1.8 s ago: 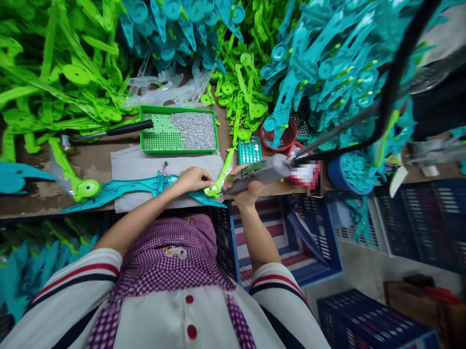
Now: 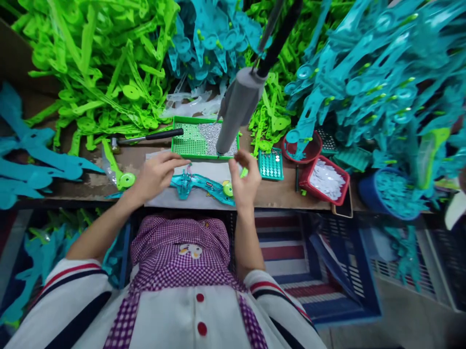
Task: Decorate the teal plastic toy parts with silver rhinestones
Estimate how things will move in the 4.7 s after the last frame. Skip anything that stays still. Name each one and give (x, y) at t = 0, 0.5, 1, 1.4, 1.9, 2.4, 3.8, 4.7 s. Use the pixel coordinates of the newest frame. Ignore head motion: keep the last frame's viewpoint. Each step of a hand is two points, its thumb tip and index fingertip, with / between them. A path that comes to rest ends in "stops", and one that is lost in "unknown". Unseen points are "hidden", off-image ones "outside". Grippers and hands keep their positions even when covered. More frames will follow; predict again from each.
left hand: (175, 171)/(192, 167) (183, 170)/(183, 172) (182, 174)/(182, 172) (172, 178)/(171, 178) (198, 172)/(202, 164) (191, 167)/(192, 167) (194, 170)/(195, 171) (186, 168)/(191, 168)
right hand: (225, 161)/(228, 150) (203, 194)/(199, 191) (180, 214)/(177, 212) (178, 199)/(176, 185) (198, 177)/(195, 175) (194, 179)/(191, 174) (187, 203)/(182, 195) (192, 197)/(189, 192)

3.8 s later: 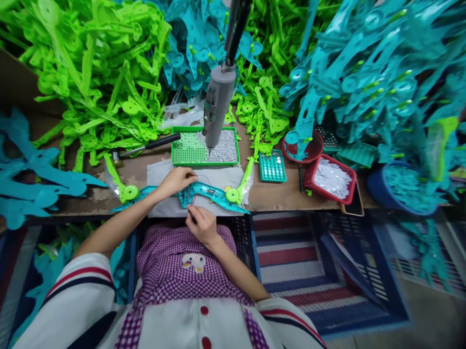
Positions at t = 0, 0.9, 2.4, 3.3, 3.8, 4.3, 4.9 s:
left hand: (195, 178)/(196, 179) (187, 177)/(192, 177) (185, 197)/(192, 198) (191, 191)/(190, 192) stops
right hand: (190, 213)/(185, 205) (194, 206)/(191, 201) (184, 176)/(176, 180) (199, 184)/(198, 186) (207, 178)/(202, 176) (201, 182)/(201, 183) (195, 181)/(193, 182)

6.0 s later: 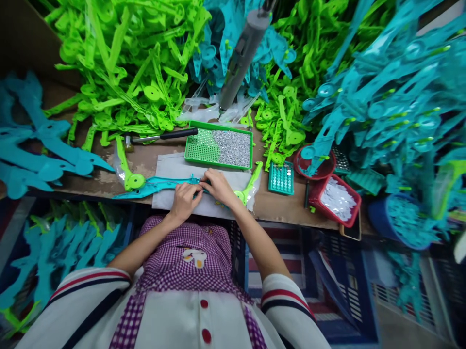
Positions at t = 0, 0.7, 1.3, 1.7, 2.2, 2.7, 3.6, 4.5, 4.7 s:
teal toy bow cover shell: hidden hidden hidden hidden hidden hidden (387, 75) (462, 51) outside
left hand: (201, 191)/(202, 192) (202, 185)/(202, 184) (201, 185)/(203, 185) (194, 192)/(205, 185) (191, 193)/(203, 184) (200, 196)/(201, 184) stops
right hand: (200, 182)/(202, 184) (200, 183)/(205, 181) (205, 182)/(203, 179) (223, 186)/(217, 183) (207, 188)/(199, 182) (253, 171)/(246, 157) (257, 140)/(251, 142) (323, 130)/(351, 122) (338, 124)/(368, 107)

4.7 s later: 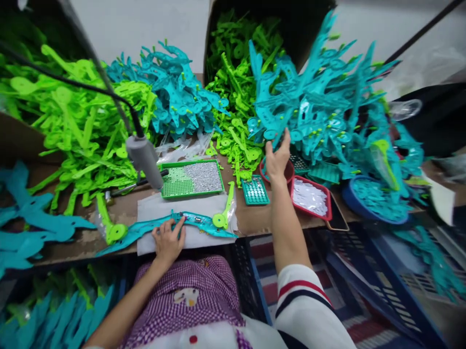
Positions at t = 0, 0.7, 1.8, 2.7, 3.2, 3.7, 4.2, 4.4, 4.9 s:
teal toy bow cover shell: (302, 87) hidden (185, 175) (165, 224) stops
left hand: (181, 226)/(183, 217) (181, 227)/(182, 216) (186, 237)/(179, 217) (182, 238)/(182, 220) (183, 237)/(181, 221) (183, 238)/(180, 221) (184, 237)/(180, 220) (185, 237)/(181, 220) (158, 229)/(161, 215)

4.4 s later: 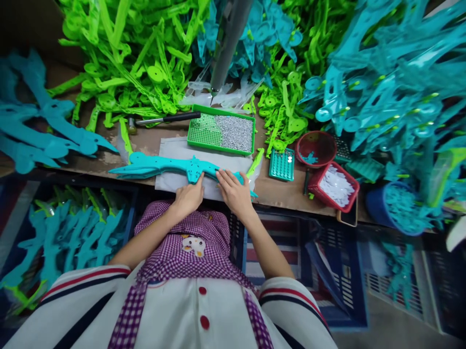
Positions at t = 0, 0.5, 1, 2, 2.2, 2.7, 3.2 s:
left hand: (203, 187)/(201, 171) (180, 172)/(183, 160) (169, 173)/(170, 166) (137, 174)/(137, 179) (126, 178)/(123, 177) (178, 170)/(182, 161) (181, 172)/(187, 162)
right hand: (219, 185)/(213, 172) (219, 187)/(214, 173) (193, 184)/(190, 168) (194, 184)/(191, 169) (194, 184)/(190, 169) (195, 186)/(190, 171) (195, 172)/(196, 157)

